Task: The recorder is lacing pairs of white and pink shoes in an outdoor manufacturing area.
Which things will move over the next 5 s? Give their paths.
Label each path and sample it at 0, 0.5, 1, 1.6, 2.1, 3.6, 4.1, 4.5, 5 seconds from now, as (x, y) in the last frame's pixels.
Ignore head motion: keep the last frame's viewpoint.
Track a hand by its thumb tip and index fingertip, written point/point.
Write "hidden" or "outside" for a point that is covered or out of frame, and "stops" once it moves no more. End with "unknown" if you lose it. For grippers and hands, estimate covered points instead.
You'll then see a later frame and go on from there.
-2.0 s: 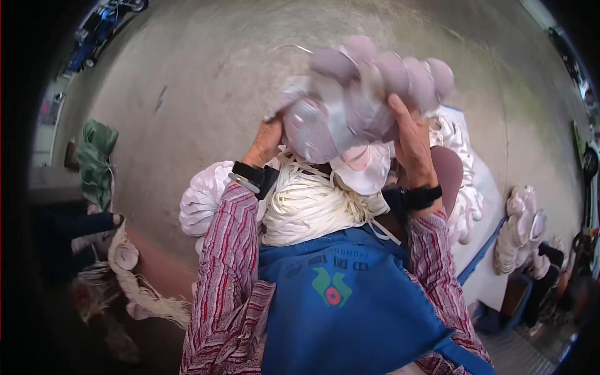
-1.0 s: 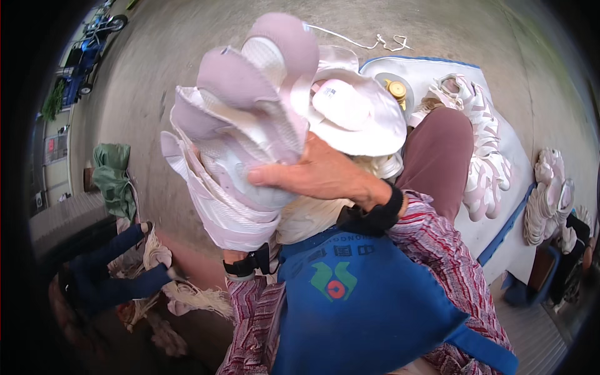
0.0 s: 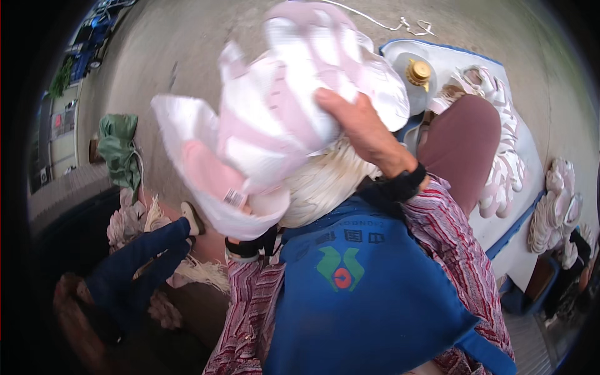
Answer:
stack of white and pink shoe uppers: (286, 103) (333, 113) (352, 106) (325, 106) (323, 113) (276, 123) (294, 115) (285, 116) (261, 117)
single white and pink shoe upper: (208, 173) (249, 193) (249, 193) hidden hidden hidden hidden hidden hidden
second stack of white and pink shoe uppers: (386, 89) (386, 89) (386, 89) (386, 89) (386, 89) (330, 53) (334, 32) stops
plastic jug with yellow cap: (414, 80) (414, 80) (414, 80) (414, 80) (414, 80) (414, 80) (410, 80) (403, 92) (389, 104)
left hand: (235, 194)/(241, 179) (285, 154)/(308, 171) (304, 146)/(317, 154) (275, 53)/(306, 54) (258, 52)/(292, 52) (218, 99)/(236, 92) (229, 69)/(244, 69) (217, 84)/(237, 77) (221, 113)/(241, 107)
right hand: (315, 97)/(310, 88) (383, 101)/(372, 86) (412, 121)/(395, 115) (380, 123)/(374, 118) (375, 111)/(370, 113) (335, 107)/(351, 78) (414, 72)/(418, 57) (405, 96)/(409, 80) (392, 112)/(401, 96)

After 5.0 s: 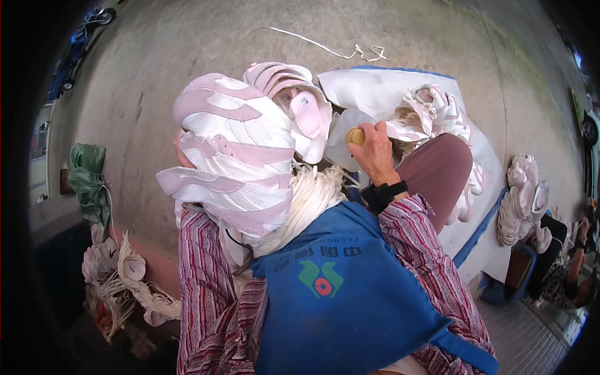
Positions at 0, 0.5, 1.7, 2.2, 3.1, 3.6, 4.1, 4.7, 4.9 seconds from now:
stack of white and pink shoe uppers: (234, 155) (288, 143) (296, 147) (315, 145) (354, 152) (356, 146) (352, 148) (353, 133) (363, 137)
plastic jug with yellow cap: (352, 139) hidden (367, 131) hidden hidden hidden hidden hidden hidden
left hand: (198, 150)/(215, 145) (236, 106)/(260, 100) (258, 99)/(275, 106) (296, 79)/(316, 91) (324, 86)/(320, 82) (327, 181)/(336, 127) (327, 170)/(331, 124) (338, 174)/(326, 123) (343, 177)/(341, 124)
right hand: (355, 145)/(362, 129) (342, 141)/(350, 127) (336, 127)/(339, 103) (384, 107)/(372, 102) (378, 155)/(412, 130) (355, 166)/(364, 138) (349, 185)/(371, 156) (373, 146)/(373, 124) (384, 158)/(384, 130)

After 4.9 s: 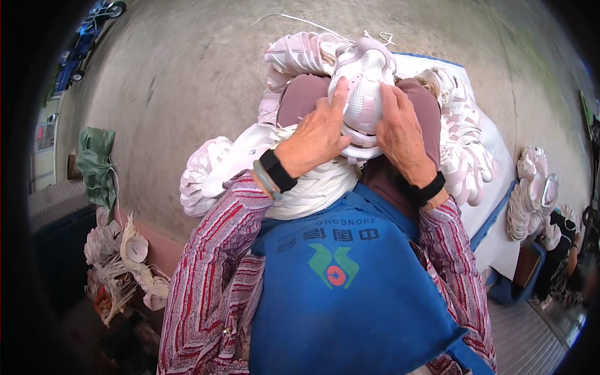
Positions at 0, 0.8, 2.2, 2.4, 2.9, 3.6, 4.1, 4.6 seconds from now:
stack of white and pink shoe uppers: (362, 94) (358, 95) (363, 96) (356, 105) stops
bundle of white shoelaces: (314, 187) (314, 187) (314, 187) (314, 187) (300, 179) (288, 234) (283, 201) (312, 238)
left hand: (344, 136)/(339, 80) (331, 131)/(334, 87) (345, 141)/(359, 100) (285, 139)/(284, 131) (301, 220)/(302, 177) (274, 208)/(258, 198) (242, 196)/(237, 172) (297, 204)/(307, 184)
right hand: (385, 117)/(383, 87) (365, 122)/(359, 90) (373, 132)/(376, 105) (393, 153)/(389, 140) (341, 181)/(333, 163) (294, 241)/(278, 213) (349, 186)/(335, 164) (316, 250)/(300, 228)

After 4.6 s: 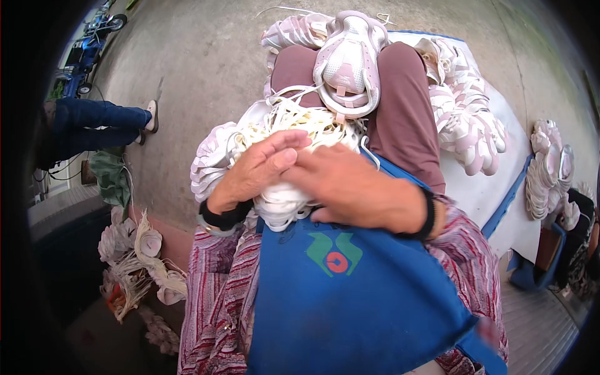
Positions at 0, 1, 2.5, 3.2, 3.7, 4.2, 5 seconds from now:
bundle of white shoelaces: (295, 164) (273, 119) (352, 160) (326, 204) (355, 135) (363, 140) (359, 139)
left hand: (292, 154)/(304, 139) (226, 123)/(246, 92) (262, 262)/(286, 176) (290, 251)/(300, 186) (433, 175)/(445, 135) (442, 176)/(454, 130) (451, 173)/(462, 142)
right hand: (314, 207)/(295, 180) (320, 123)/(322, 40) (528, 98)/(473, 55) (469, 111)/(461, 75) (450, 141)/(444, 133) (468, 147)/(465, 159) (466, 149)/(462, 142)

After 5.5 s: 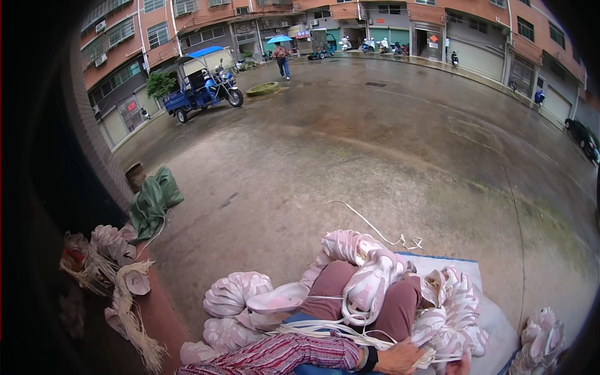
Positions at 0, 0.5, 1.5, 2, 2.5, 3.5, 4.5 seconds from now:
bundle of white shoelaces: (356, 337) (359, 338) (341, 349) stops
single white shoelace: (448, 359) (466, 345) (429, 351) (421, 323) (365, 302) (391, 304) (366, 298)
left hand: (415, 369)/(428, 351) (421, 362)/(436, 333) (418, 298)/(415, 314) (370, 267)/(369, 283) (333, 269)/(333, 271) (380, 309)/(387, 297) (358, 291)/(347, 287)
right hand: (450, 340)/(449, 335) (486, 304)/(484, 297) (442, 369)/(441, 369) (526, 331)/(521, 333) (413, 276)/(401, 277) (404, 319)/(401, 312) (386, 284)/(386, 285)

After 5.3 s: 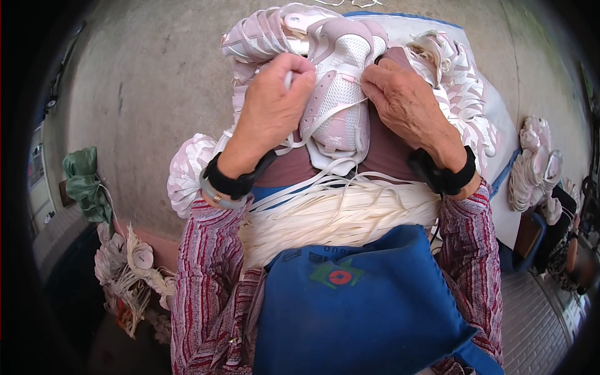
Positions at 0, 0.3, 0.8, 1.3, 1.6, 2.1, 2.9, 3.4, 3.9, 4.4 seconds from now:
stack of white and pink shoe uppers: (339, 92) (343, 92) (345, 92) (345, 92) (344, 92) (342, 90) (341, 93) (338, 54) (327, 47) (325, 48)
left hand: (309, 73)/(311, 73) (334, 85)/(328, 77) (334, 80)/(330, 68) (334, 78)/(330, 68) (334, 80)/(331, 70) (333, 82)/(329, 71) (317, 87)/(318, 75) (287, 79)/(286, 63) (278, 76)/(275, 61) (270, 80)/(267, 63)
right hand: (368, 84)/(371, 82) (366, 83)/(371, 83) (365, 83)/(365, 80) (367, 84)/(369, 80) (367, 84)/(369, 80) (366, 84)/(368, 83) (349, 99)/(349, 94) (301, 89)/(301, 82) (282, 78)/(284, 72) (280, 83)/(282, 73)

